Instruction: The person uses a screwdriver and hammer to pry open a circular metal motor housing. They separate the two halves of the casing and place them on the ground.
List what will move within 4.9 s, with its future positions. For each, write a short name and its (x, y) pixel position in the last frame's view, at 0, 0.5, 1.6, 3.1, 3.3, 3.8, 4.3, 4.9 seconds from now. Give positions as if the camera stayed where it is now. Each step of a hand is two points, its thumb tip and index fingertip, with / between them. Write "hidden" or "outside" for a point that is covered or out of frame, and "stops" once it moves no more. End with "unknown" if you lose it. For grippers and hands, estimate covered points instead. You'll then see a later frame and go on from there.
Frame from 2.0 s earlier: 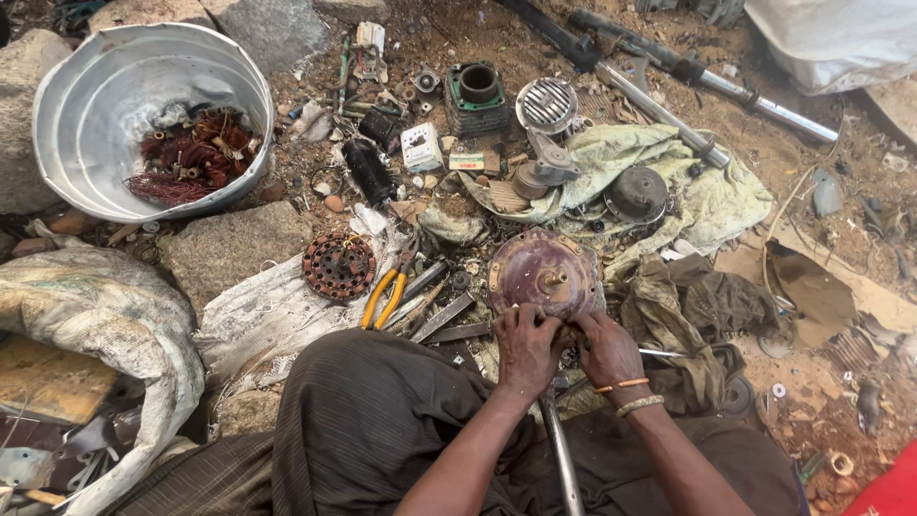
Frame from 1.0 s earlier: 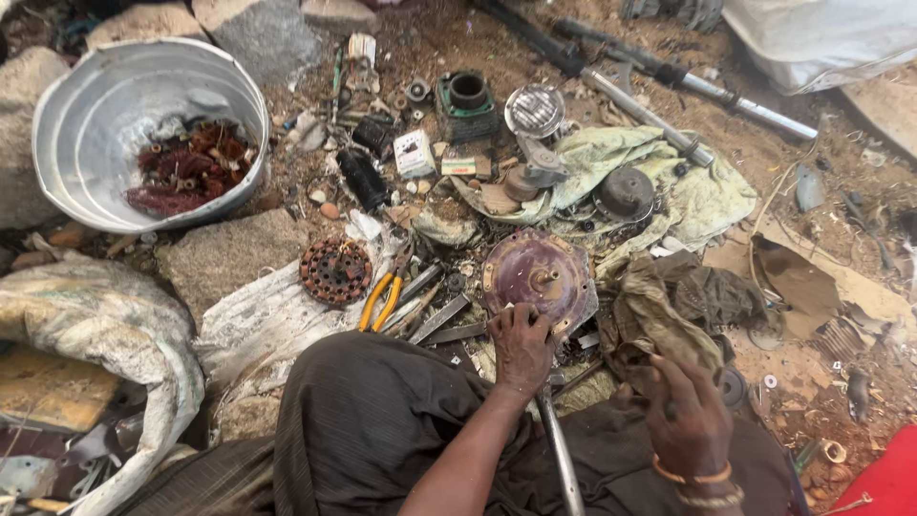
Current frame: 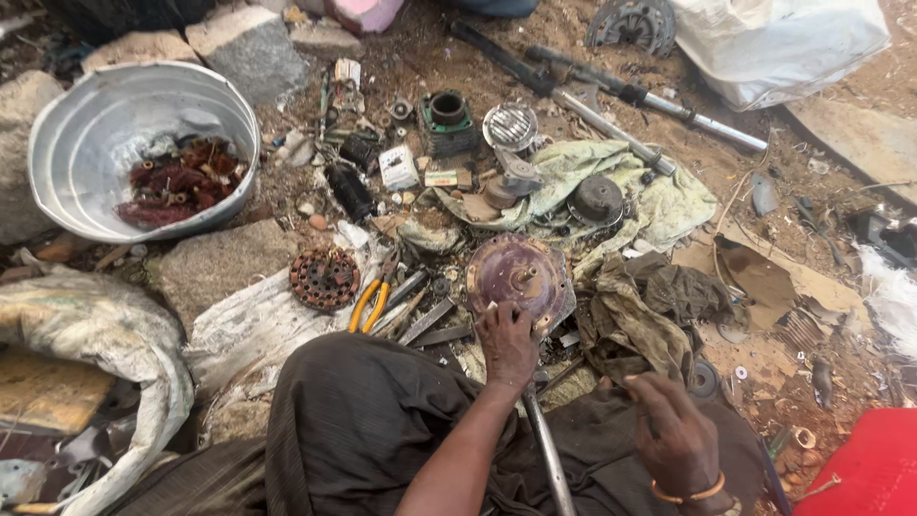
green-handled screwdriver: hidden hidden hidden (635, 361) (607, 325) (603, 324) (594, 322) (594, 319)
left hand: (542, 328)/(532, 318) (517, 322)/(505, 330) (244, 291)/(208, 284) (544, 325)/(558, 321) (527, 328)/(564, 321) (524, 333)/(564, 322) (537, 334)/(534, 331) (540, 340)/(535, 330)
right hand: (632, 394)/(633, 379) (618, 403)/(615, 383) (569, 408)/(568, 383) (644, 371)/(665, 349) (612, 332)/(628, 309) (610, 332)/(619, 309) (606, 329)/(614, 315) (603, 326)/(601, 312)

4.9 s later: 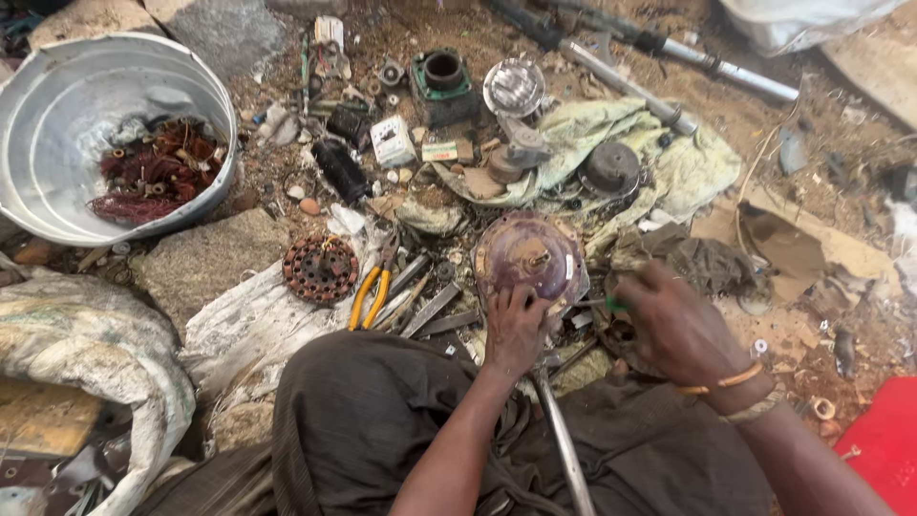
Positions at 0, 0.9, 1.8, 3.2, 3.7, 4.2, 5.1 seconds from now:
green-handled screwdriver: (610, 304) (628, 298) (589, 392) (556, 335) (546, 334) (543, 333) (550, 360)
left hand: (551, 321)/(545, 310) (556, 322)/(544, 316) (544, 316)/(556, 302) (536, 315)/(539, 309) (545, 352)/(520, 328) (55, 419)/(57, 432) (544, 276)/(541, 217)
right hand: (620, 312)/(618, 297) (588, 305)/(593, 289) (603, 373)/(580, 350) (572, 303)/(570, 295) (569, 326)/(546, 332) (548, 340)/(549, 328) (588, 362)/(569, 337)

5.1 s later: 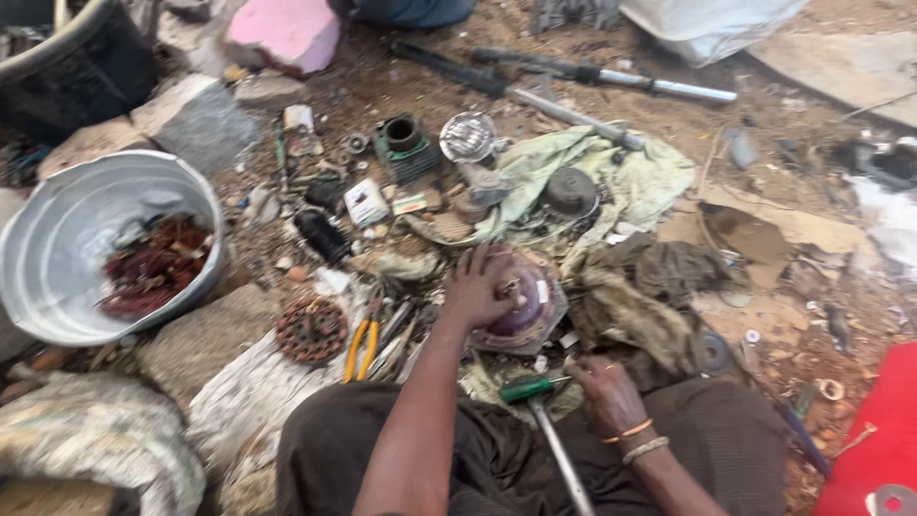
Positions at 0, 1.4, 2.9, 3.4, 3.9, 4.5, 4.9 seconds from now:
green-handled screwdriver: (547, 384) (562, 369) (582, 335) (579, 327) (598, 331) (600, 323) (595, 332)
left hand: (526, 303)/(514, 248) (527, 311)/(477, 274) (522, 353)/(545, 332) (536, 341)/(529, 341) (534, 339)/(532, 340) (545, 345)/(530, 339) (542, 343)/(540, 340)
right hand: (585, 381)/(562, 358) (573, 366)/(561, 346) (576, 338)/(602, 313) (589, 335)/(586, 308) (570, 335)/(573, 324) stops

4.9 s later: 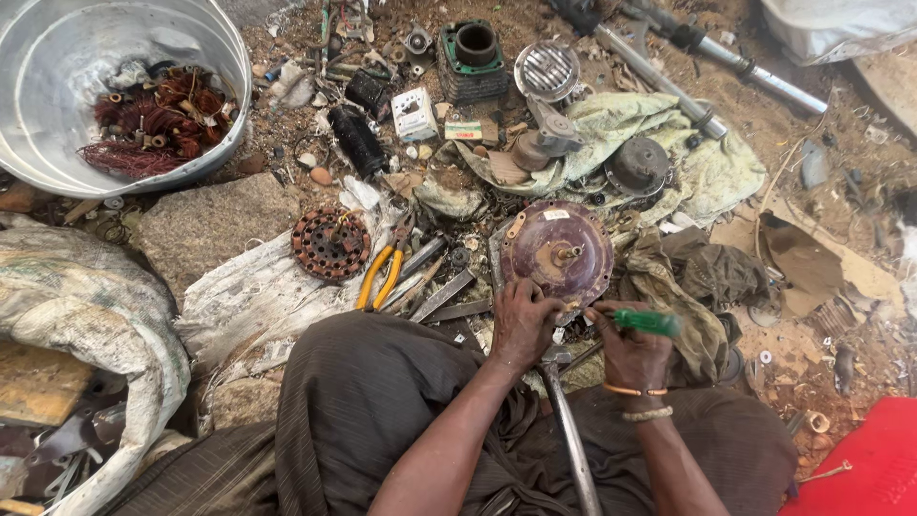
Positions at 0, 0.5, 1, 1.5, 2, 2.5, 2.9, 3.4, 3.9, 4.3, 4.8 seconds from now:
green-handled screwdriver: (628, 318) (635, 311) (629, 302) (570, 300) (643, 360) (628, 377) (605, 362) (652, 361) (591, 360) (600, 373) (615, 396)
left hand: (561, 314)/(559, 310) (561, 317)/(558, 308) (564, 318)/(553, 309) (550, 313)/(560, 307) (567, 314)/(554, 300) (562, 302)/(540, 301) (524, 325)/(527, 343) outside (391, 252)/(387, 247) (498, 220)/(491, 214) (542, 335)/(530, 314)
right hand: (596, 311)/(603, 300) (598, 314)/(604, 294) (609, 318)/(609, 311) (575, 317)/(580, 297) (625, 365)/(618, 361) (595, 364)/(588, 365) (558, 363)/(544, 353) (631, 356)/(631, 340) (560, 370)/(574, 337) (547, 296)/(570, 305) (616, 311)/(587, 321)

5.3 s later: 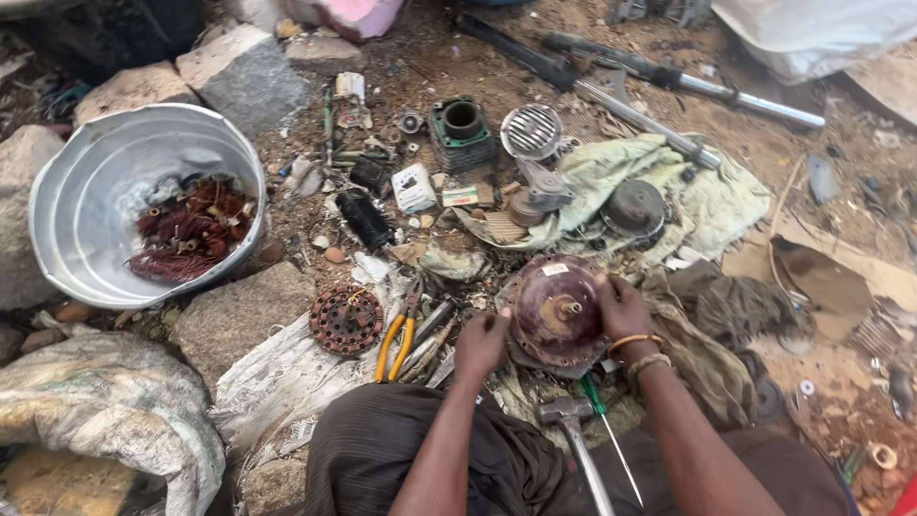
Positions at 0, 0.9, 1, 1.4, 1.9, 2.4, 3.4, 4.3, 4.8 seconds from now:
maroon domed motor housing half with copper stator: hidden (565, 353) (568, 366) (654, 373) (614, 358) (609, 358) (619, 347) (631, 353) (640, 346)
left hand: (505, 311)/(501, 319) (524, 335)/(511, 340) (527, 340)/(516, 354) (577, 344)/(574, 347) (549, 335)/(548, 357) (545, 341)/(549, 357) (575, 329)/(562, 348) (570, 327)/(571, 342) (592, 323)/(575, 338)
right hand: (584, 270)/(601, 267) (602, 323)/(608, 322) (607, 336)/(603, 336) (712, 368)/(707, 353) (668, 340)/(670, 330) (660, 346)/(669, 339) (672, 332)/(690, 326) (693, 328)/(696, 320) (702, 340)/(699, 325)

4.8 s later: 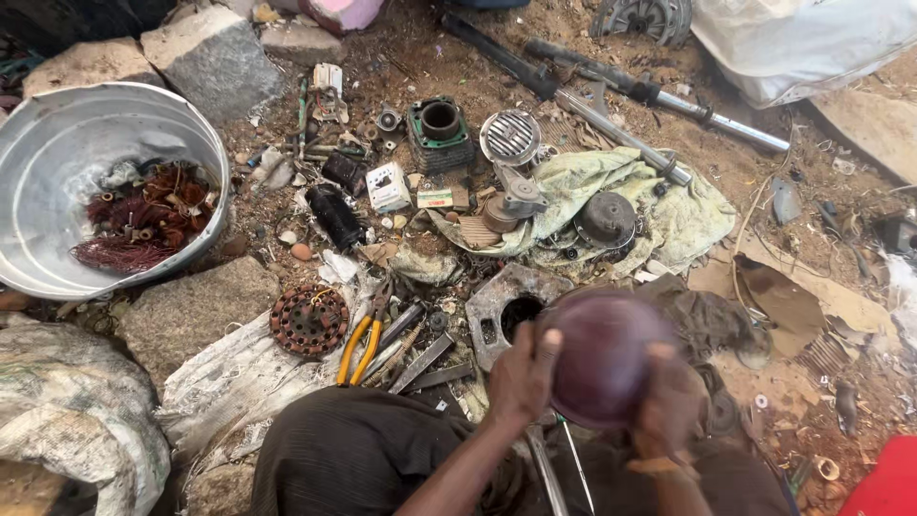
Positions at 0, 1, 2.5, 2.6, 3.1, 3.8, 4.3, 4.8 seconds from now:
maroon motor housing half with white label: hidden (538, 326) (545, 330) (544, 329) (599, 323) (583, 338) (486, 318) (489, 319)
maroon domed motor housing half with copper stator: (605, 357) (508, 412) (436, 307) (434, 287) (426, 263) stops
yellowish metal rotor ring: hidden (540, 325) (546, 329) (545, 327) hidden hidden (561, 331) (473, 253)
left hand: (559, 333)/(543, 347) (448, 332)/(505, 323) (350, 335)/(387, 308) (353, 328)/(382, 302) (389, 312)/(410, 305) (434, 302)/(453, 305) (495, 325)/(461, 299) (462, 326)/(432, 311)
right hand: (664, 353)/(663, 338) (516, 480)/(492, 468) (522, 396)/(536, 354) (530, 385)/(531, 357) (648, 324)/(631, 304) (611, 311)/(609, 304) (565, 341)/(589, 326) (445, 258)/(462, 246)

